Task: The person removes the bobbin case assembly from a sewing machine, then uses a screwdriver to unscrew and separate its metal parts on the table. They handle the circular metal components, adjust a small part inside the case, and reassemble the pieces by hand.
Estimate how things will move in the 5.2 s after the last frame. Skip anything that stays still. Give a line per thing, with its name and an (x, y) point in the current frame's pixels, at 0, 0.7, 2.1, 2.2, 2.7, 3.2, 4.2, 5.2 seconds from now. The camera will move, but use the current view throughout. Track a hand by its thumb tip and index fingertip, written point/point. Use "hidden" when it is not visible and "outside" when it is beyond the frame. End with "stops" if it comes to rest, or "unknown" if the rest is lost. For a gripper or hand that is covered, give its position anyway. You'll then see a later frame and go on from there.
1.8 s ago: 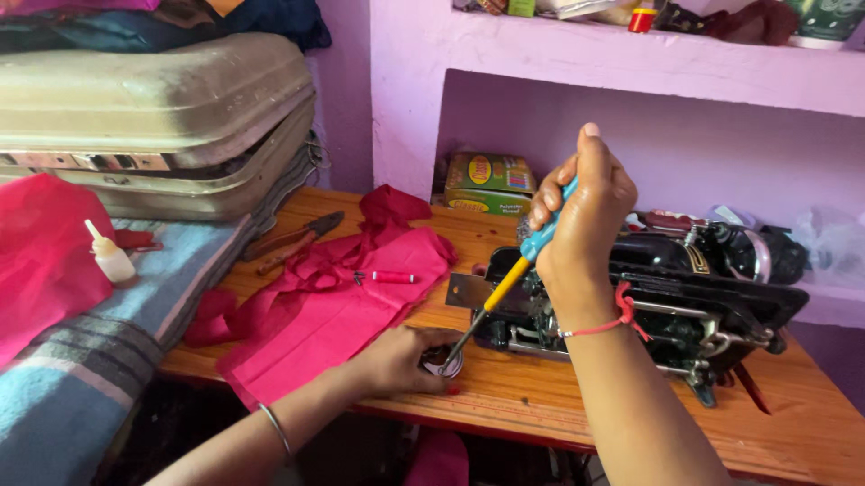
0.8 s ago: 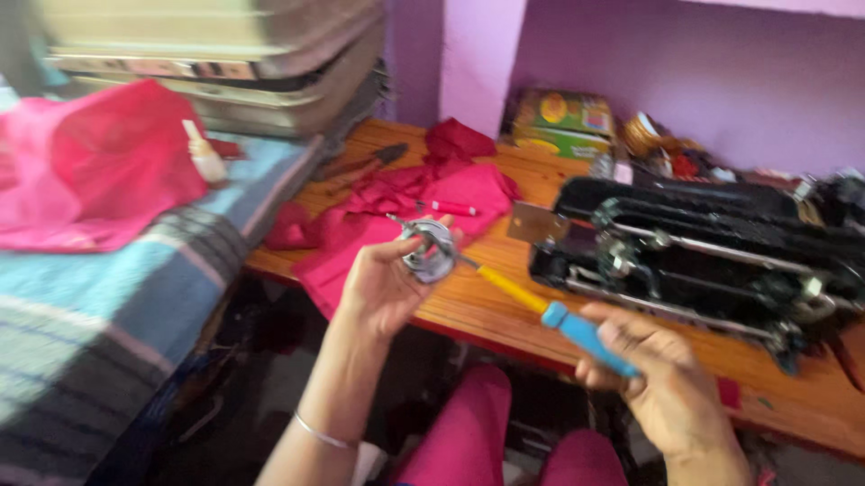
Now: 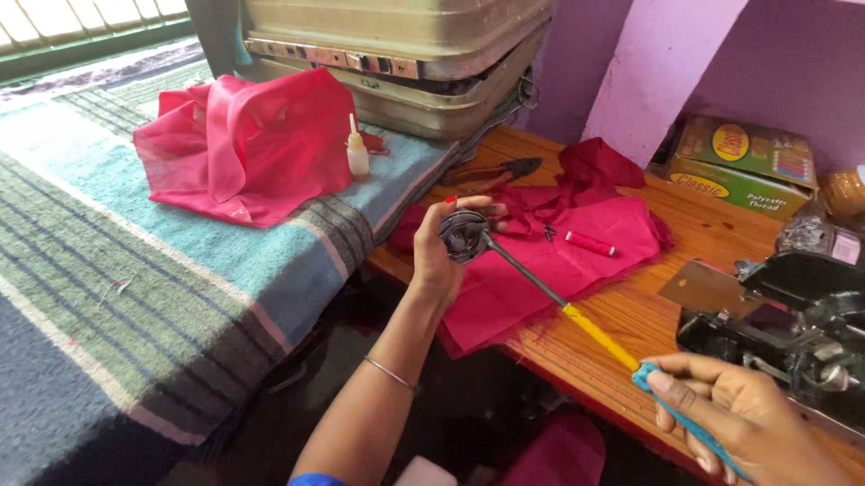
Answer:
screwdriver with blue handle and yellow sleeve: (604, 340) (596, 349) (588, 347) (590, 343) (594, 333) (610, 310) (602, 309) (617, 307)
left hand: (447, 203)/(489, 200) (431, 214)/(467, 206) (456, 210)/(482, 218) (458, 211)/(482, 219) (454, 210)/(482, 215) (451, 210)/(479, 214) stops
right hand: (658, 381)/(650, 376) (656, 382)/(646, 398) (628, 383)/(627, 400) (623, 391)/(634, 354) (630, 385)/(630, 360) (658, 355)/(676, 331) (608, 322)/(625, 322) (563, 287)/(577, 289)

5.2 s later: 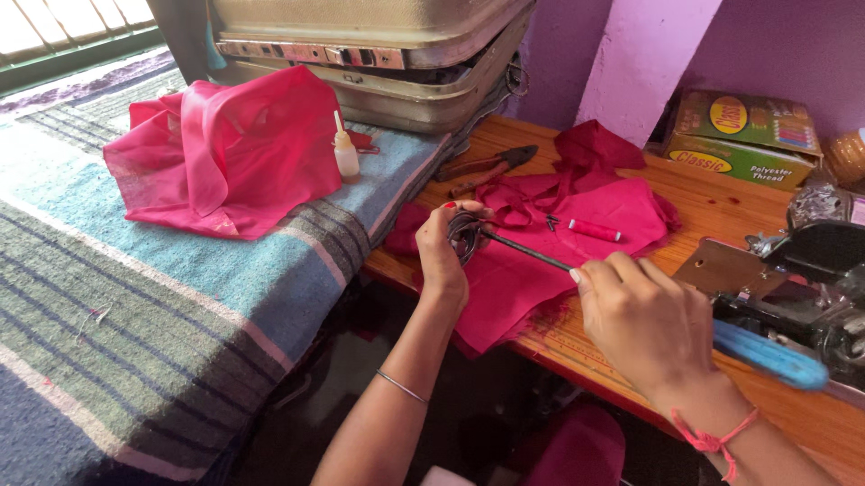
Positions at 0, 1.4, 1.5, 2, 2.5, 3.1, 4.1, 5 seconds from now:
screwdriver with blue handle and yellow sleeve: (629, 294) (640, 308) (654, 313) (617, 302) stops
round metal bobbin case housing: (465, 235) (588, 292) (608, 305) (638, 333) (630, 328) (627, 328) (630, 330) (640, 329)
small metal screw: hidden hidden hidden (683, 328) (707, 314) hidden hidden hidden
forked flat metal plate: hidden hidden hidden hidden (657, 327) (656, 333) (736, 339) hidden
left hand: (447, 206)/(476, 208) (537, 244)/(596, 226) (567, 249)/(629, 232) (617, 287)/(672, 280) (590, 275)/(642, 272) (584, 278)/(634, 273) (589, 277)/(641, 271) (600, 277)/(654, 271)
right hand: (577, 280)/(591, 280) (616, 301)/(616, 288) (663, 297)/(657, 301) (680, 339)/(692, 326) (713, 326)/(717, 308) (680, 348)/(691, 328) (762, 368)/(770, 337) (659, 364)/(636, 305)

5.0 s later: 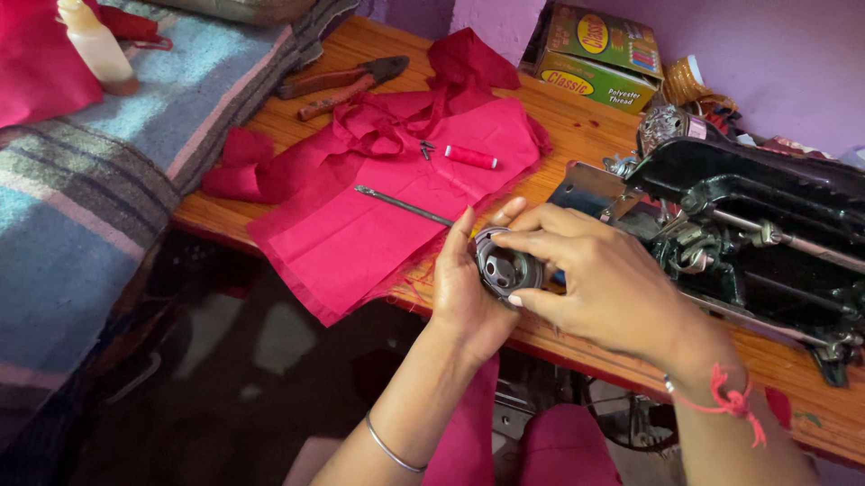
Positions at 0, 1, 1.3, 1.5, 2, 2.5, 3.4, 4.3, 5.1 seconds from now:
round metal bobbin case housing: (506, 265) (513, 270) (514, 270) (516, 271) (509, 266) (228, 266) (268, 276) (489, 340) (586, 364)
C-shaped metal ring: (512, 263) (681, 264) (665, 289) (663, 294) (647, 287) (323, 223) outside (599, 320) (639, 335)
left hand: (467, 212)/(519, 203) (468, 209)/(533, 197) (470, 209)/(533, 194) (470, 211)/(533, 196) (452, 204)/(522, 191) (143, 246)/(184, 193) (214, 255)/(233, 216) (443, 263)/(526, 250) (528, 280)/(620, 267)
right hand: (522, 300)/(501, 241) (743, 291)/(658, 216) (733, 312)/(640, 254) (729, 314)/(638, 258) (710, 311)/(620, 269) (336, 255)/(320, 181) outside (601, 349)/(663, 285) outside/(646, 373)

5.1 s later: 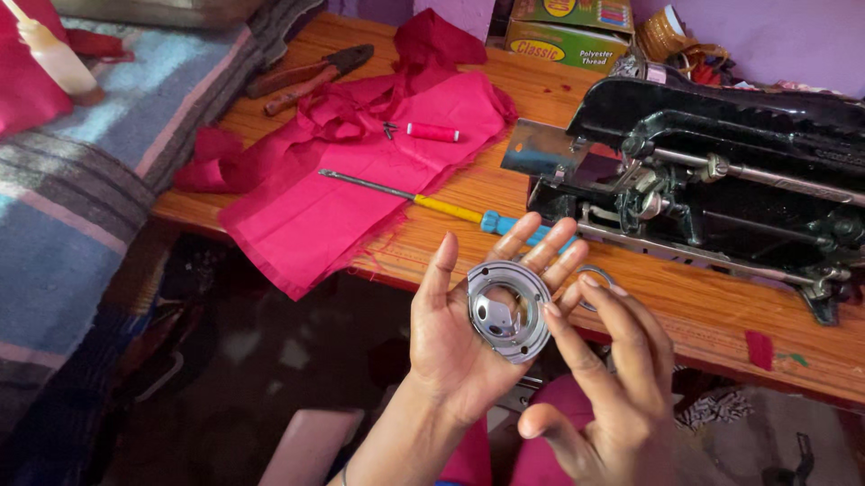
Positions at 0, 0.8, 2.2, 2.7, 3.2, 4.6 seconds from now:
round metal bobbin case housing: (508, 311) (511, 320) (494, 320) (489, 319) (487, 316) (515, 330)
left hand: (446, 235)/(537, 213) (441, 240)/(544, 216) (422, 250)/(514, 222) (416, 253)/(507, 221) (424, 254)/(506, 221) (449, 263)/(529, 238)
right hand: (523, 420)/(555, 311) (505, 442)/(551, 351) (534, 378)/(562, 337) (507, 421)/(532, 375) (507, 378)/(502, 352) (597, 411)/(607, 386)

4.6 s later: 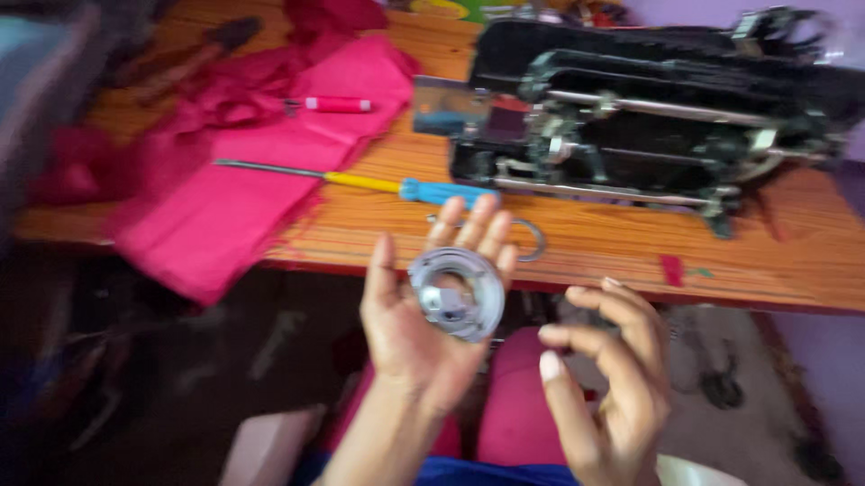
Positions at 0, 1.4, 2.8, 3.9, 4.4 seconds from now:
round metal bobbin case housing: (456, 293) (447, 298) (442, 305) (409, 297) (412, 298)
left hand: (378, 235)/(457, 198) (362, 241)/(456, 199) (342, 243)/(464, 203) (299, 241)/(434, 200) (309, 241)/(421, 198)
right hand: (542, 358)/(549, 333) (462, 427)/(529, 274) (540, 264)/(521, 247) (517, 245)/(526, 244) (528, 277)/(549, 212)

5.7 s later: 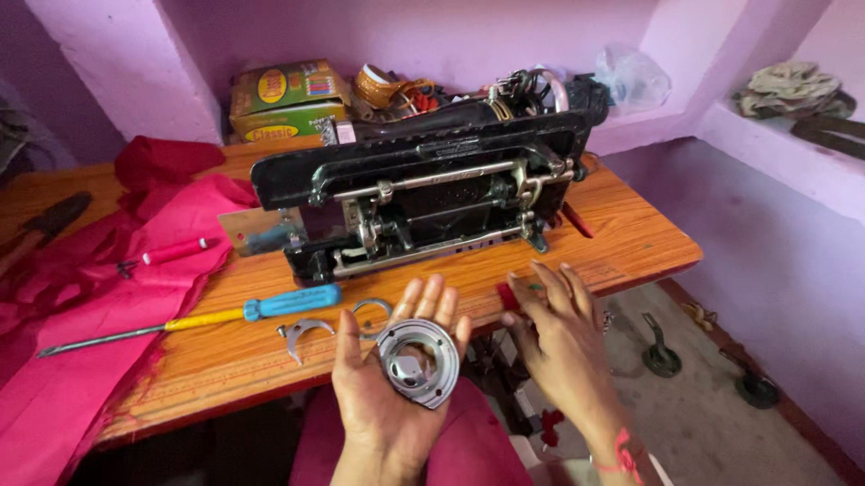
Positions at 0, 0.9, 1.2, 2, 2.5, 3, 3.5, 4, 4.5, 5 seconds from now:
round metal bobbin case housing: (416, 362) (353, 375) (345, 370) (337, 369) (344, 371) (334, 377) (308, 366) (265, 340) (298, 334) (291, 334)
small red cloth scrap: (508, 296) (328, 351) (332, 358) (290, 378) (330, 324) (316, 340) (302, 339) (311, 359) (360, 311) (302, 316)
left hand: (339, 313)/(419, 280) (254, 353)/(361, 287) (251, 352)/(357, 288) (233, 359)/(337, 283) (240, 357)/(350, 289) (233, 342)/(344, 287) (188, 360)/(308, 276) (144, 365)/(248, 261) (186, 329)/(276, 247) (175, 334)/(269, 249)
right hand: (511, 317)/(515, 278) (332, 383)/(317, 363) (341, 378)/(315, 374) (268, 448)/(307, 364) (320, 325)/(321, 324) (321, 355)/(303, 356) (310, 347)/(289, 348) (313, 373)/(289, 359) (360, 326)/(359, 288) (319, 331)/(283, 321)

